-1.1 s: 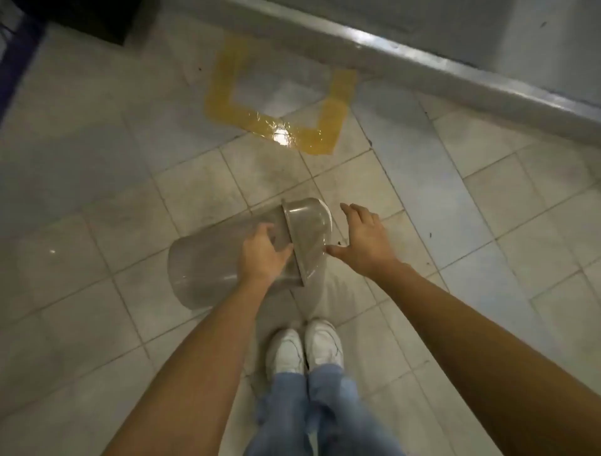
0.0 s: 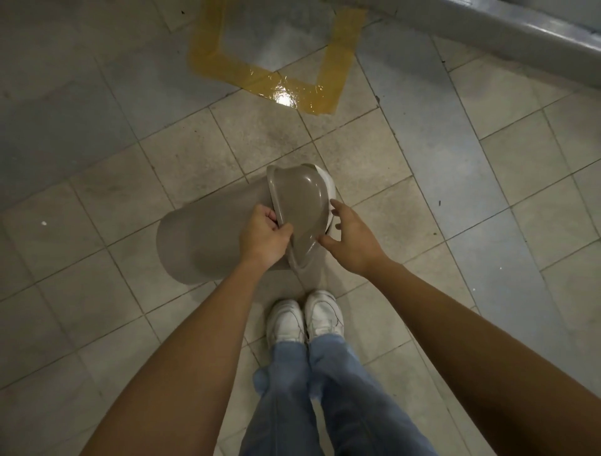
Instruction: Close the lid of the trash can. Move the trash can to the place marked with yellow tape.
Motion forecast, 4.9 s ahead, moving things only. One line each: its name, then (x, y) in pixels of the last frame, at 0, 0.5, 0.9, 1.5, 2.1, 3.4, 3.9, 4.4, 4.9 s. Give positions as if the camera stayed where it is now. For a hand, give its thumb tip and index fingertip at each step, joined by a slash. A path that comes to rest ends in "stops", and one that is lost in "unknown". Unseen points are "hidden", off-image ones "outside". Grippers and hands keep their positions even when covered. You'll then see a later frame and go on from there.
beige trash can with white swing lid: (246, 226) (278, 220) (293, 216) (283, 220) (270, 243) (257, 191) (253, 148) (250, 130) (250, 118)
left hand: (291, 224)/(279, 221) (266, 225)/(256, 223) (244, 232)/(240, 224) (224, 246)/(225, 236) (211, 277)/(208, 256) (187, 190)/(187, 170) (179, 153)/(178, 131) (195, 160)/(178, 117) (204, 160)/(180, 105)
right hand: (315, 233)/(333, 196) (347, 229)/(364, 215) (367, 250)/(362, 228) (352, 253)/(353, 230) (329, 272)/(340, 235) (273, 252)/(309, 175) (269, 211)/(312, 135) (268, 187)/(307, 107) (285, 165)/(316, 105)

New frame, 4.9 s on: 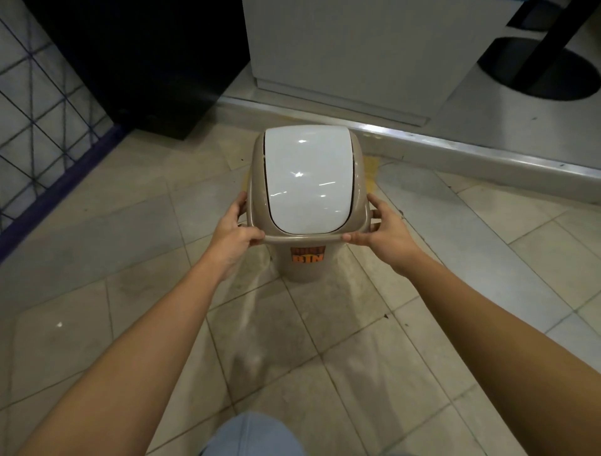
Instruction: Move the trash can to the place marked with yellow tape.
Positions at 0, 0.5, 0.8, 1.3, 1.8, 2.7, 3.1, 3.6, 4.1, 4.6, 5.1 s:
beige trash can with white swing lid: (308, 202) (303, 182) (302, 180) (301, 167) (303, 145) (304, 124) (304, 115) (308, 100) (315, 87) (317, 84) (316, 82)
left hand: (263, 236)/(249, 193) (259, 213)/(244, 180) (260, 210)/(244, 176) (259, 194)/(246, 158) (261, 166)/(250, 140) (263, 140)/(257, 117) (264, 129)/(257, 111) (286, 118)/(267, 94) (289, 110)/(274, 84) (300, 100)/(284, 91) (299, 101)/(281, 76)
right hand: (342, 239)/(365, 193) (333, 219)/(358, 175) (330, 213)/(362, 174) (329, 199)/(348, 170) (325, 175)/(349, 139) (324, 150)/(345, 119) (321, 141)/(344, 111) (325, 128)/(350, 100) (325, 115)/(353, 89) (329, 112)/(353, 86) (324, 108)/(350, 80)

